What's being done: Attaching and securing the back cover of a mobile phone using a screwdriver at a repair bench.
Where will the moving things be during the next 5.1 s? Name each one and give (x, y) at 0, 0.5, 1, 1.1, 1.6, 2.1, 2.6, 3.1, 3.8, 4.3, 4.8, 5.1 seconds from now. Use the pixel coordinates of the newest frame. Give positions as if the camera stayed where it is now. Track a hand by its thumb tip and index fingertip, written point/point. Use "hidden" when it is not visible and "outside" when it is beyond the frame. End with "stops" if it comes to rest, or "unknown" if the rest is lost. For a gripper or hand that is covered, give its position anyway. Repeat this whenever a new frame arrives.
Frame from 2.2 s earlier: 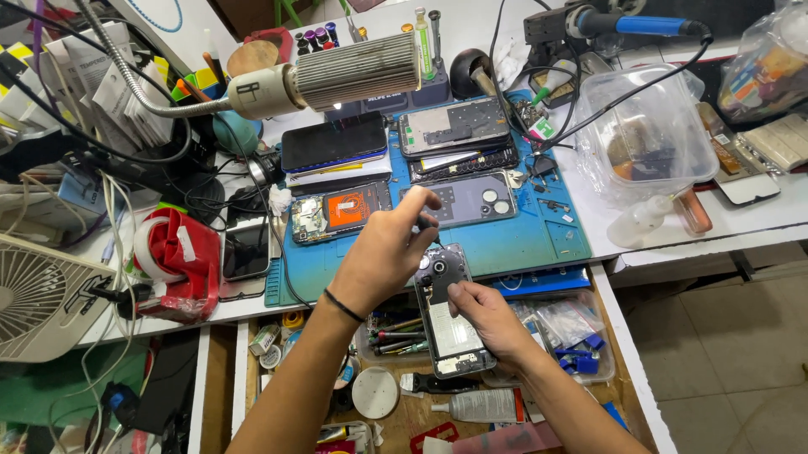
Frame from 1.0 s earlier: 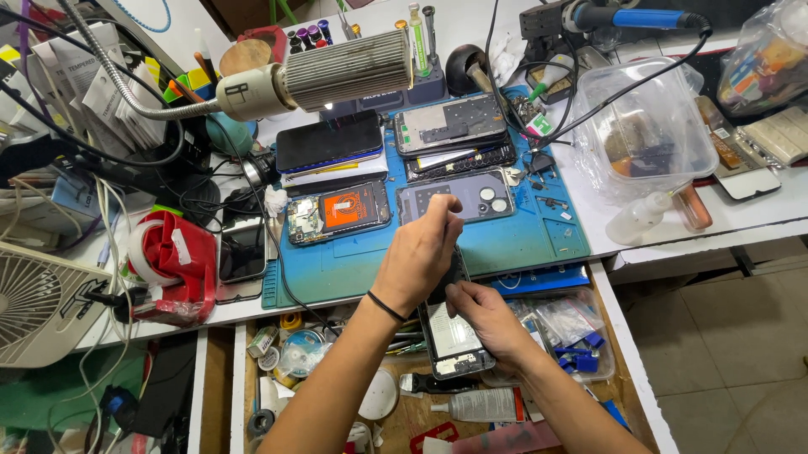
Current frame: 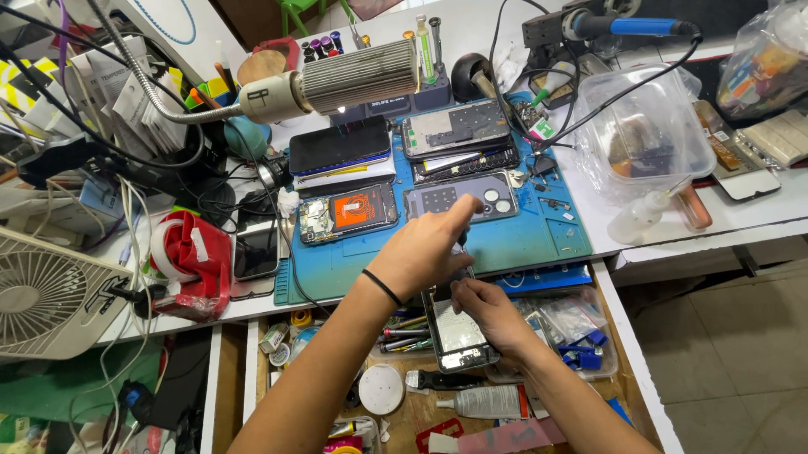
black precision screwdriver: (462, 236) (459, 233) (457, 230) (458, 230) (457, 232) (456, 233) (461, 233) (460, 232) (411, 235) (406, 238) (405, 237) (412, 236)
left hand: (467, 264)/(470, 220) (473, 266)/(467, 212) (468, 257)/(466, 195) (471, 257)/(465, 205) (470, 252)/(462, 206) (470, 243)/(460, 209) (479, 250)/(475, 197) (467, 243)/(473, 194) (417, 239)/(426, 200) (404, 244)/(415, 209) (404, 245)/(415, 211) (421, 243)/(414, 214)

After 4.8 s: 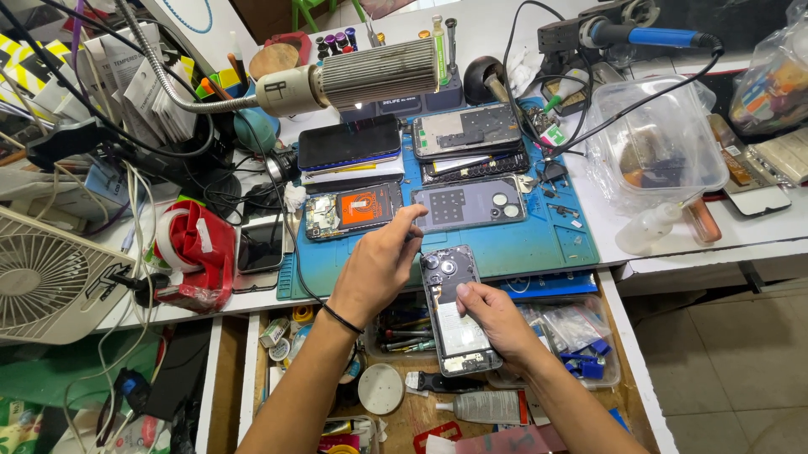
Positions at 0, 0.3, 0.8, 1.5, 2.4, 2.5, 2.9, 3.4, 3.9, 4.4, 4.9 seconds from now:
open-backed phone with white battery: (460, 310) (461, 311) (460, 311) (460, 310) (462, 314) (462, 311) (461, 311) (464, 311) (458, 311) (445, 313) (439, 311)
black precision screwdriver: (414, 237) (421, 236) (421, 232) (420, 250) (425, 255) (424, 253) (429, 228) (436, 197) (415, 329) (394, 330) (392, 329)
left hand: (412, 245)/(426, 211) (430, 244)/(424, 215) (418, 241)/(431, 212) (412, 255)/(414, 253) (411, 255)/(418, 252) (410, 254)/(420, 247) (432, 203)/(438, 204) (434, 206)/(426, 201) (447, 334)/(417, 344) (429, 329)/(399, 347) (427, 327)/(395, 346)
right hand: (457, 285)/(462, 315) (458, 283)/(462, 313) (457, 284)/(462, 314) (457, 285)/(462, 315) (459, 285)/(463, 315) (459, 285)/(463, 314) (456, 286)/(462, 315) (457, 285)/(462, 315) (461, 288)/(468, 312) (476, 305)/(480, 327) (448, 192)/(456, 196)

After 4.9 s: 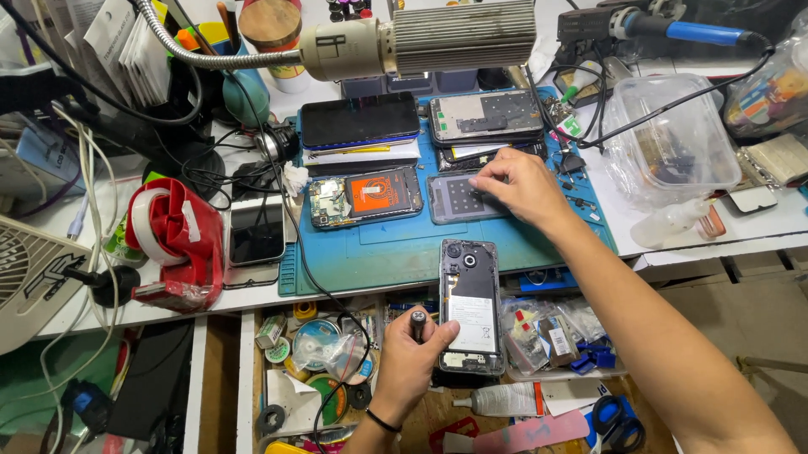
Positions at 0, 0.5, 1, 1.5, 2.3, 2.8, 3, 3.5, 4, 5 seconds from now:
open-backed phone with white battery: (470, 306) (470, 306) (474, 310) (473, 311) (479, 311) (482, 311) stops
black precision screwdriver: (418, 327) (419, 326) (423, 330) (370, 272) (455, 244) (469, 237) (469, 235) (460, 238) (462, 253) (494, 232)
left hand: (456, 323)/(423, 345) (455, 323)/(421, 345) (458, 328)/(426, 348) (386, 267)/(391, 269) (469, 249)/(459, 229) (483, 240)/(476, 222) (484, 238)/(477, 222) (473, 235)/(457, 220) (479, 255)/(461, 236) (503, 236)/(504, 216)
right hand: (473, 180)/(478, 185) (483, 175)/(467, 158) (512, 275)/(519, 231) (479, 314)/(458, 316) (488, 309)/(478, 318) (489, 307)/(476, 315) (489, 307)/(476, 315) (491, 302)/(479, 313) (492, 298)/(491, 319) (489, 300)/(489, 320)

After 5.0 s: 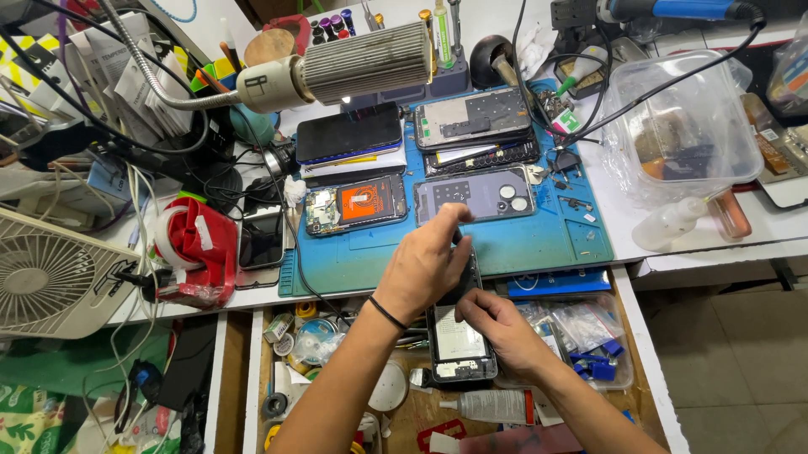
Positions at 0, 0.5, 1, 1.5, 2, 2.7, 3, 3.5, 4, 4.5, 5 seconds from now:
black precision screwdriver: (457, 236) (454, 231) (451, 226) (453, 238) (460, 235) (468, 239) (471, 241) (467, 240) (459, 236) (468, 237) (424, 238)
left hand: (467, 240)/(466, 220) (491, 228)/(449, 216) (460, 233)/(455, 214) (461, 249)/(462, 227) (464, 246)/(465, 228) (507, 236)/(477, 213) (493, 251)/(466, 221) (486, 261)/(475, 217) (467, 250)/(460, 218) (469, 243)/(480, 216) (442, 245)/(442, 216)

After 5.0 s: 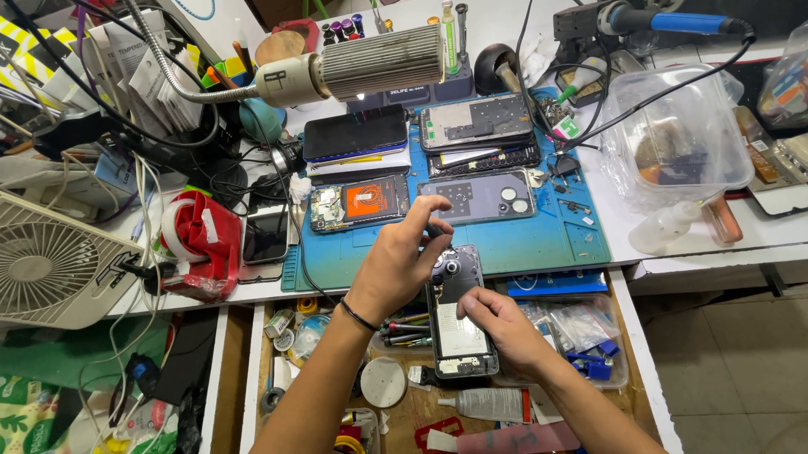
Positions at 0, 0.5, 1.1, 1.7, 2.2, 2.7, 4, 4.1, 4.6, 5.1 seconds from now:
black precision screwdriver: (431, 232) (445, 231) (430, 232) (434, 258) (478, 251) (491, 260) (452, 214) (453, 214) (469, 225) (471, 231)
left hand: (448, 240)/(448, 212) (456, 236)/(459, 210) (448, 242)/(441, 208) (453, 270)/(450, 238) (465, 243)/(453, 252) (468, 255)/(469, 261) (468, 210)/(461, 205) (469, 212)/(462, 207) (484, 222)/(482, 207) (491, 229)/(463, 213)

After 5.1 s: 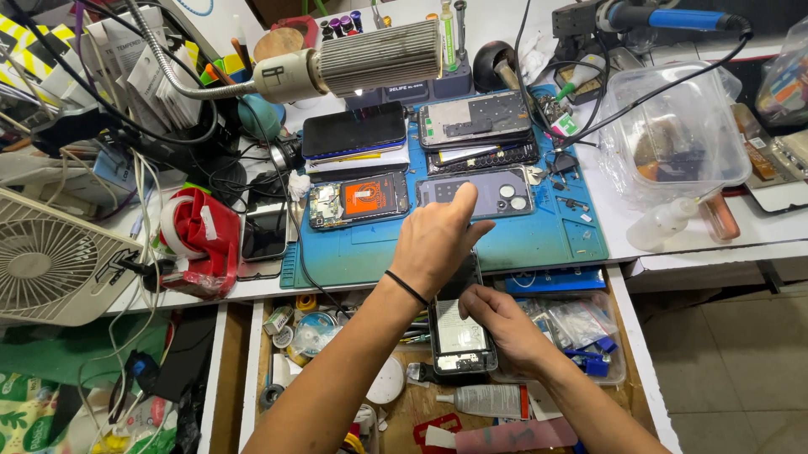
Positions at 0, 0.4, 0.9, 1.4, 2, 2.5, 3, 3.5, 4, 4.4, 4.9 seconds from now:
black precision screwdriver: (469, 227) (471, 232) (474, 237) (475, 229) (481, 223) (482, 251) (496, 263) (496, 260) (441, 275) (392, 288) (411, 327)
left hand: (489, 226)/(461, 209) (496, 258)/(492, 213) (487, 250)/(471, 221) (470, 237)/(476, 215) (460, 239)/(474, 220) (461, 247)/(458, 251) (471, 254)/(472, 260) (475, 251)/(475, 253) (466, 246)/(470, 243) (408, 278)/(403, 304) (442, 327)/(413, 344)
right hand: (465, 294)/(470, 317) (465, 295)/(467, 316) (466, 296)/(468, 318) (464, 295)/(469, 318) (463, 295)/(465, 317) (463, 294)/(467, 316) (463, 296)/(463, 310) (465, 296)/(456, 303) (469, 293)/(466, 308) (465, 296)/(469, 319) (495, 288)/(482, 279)

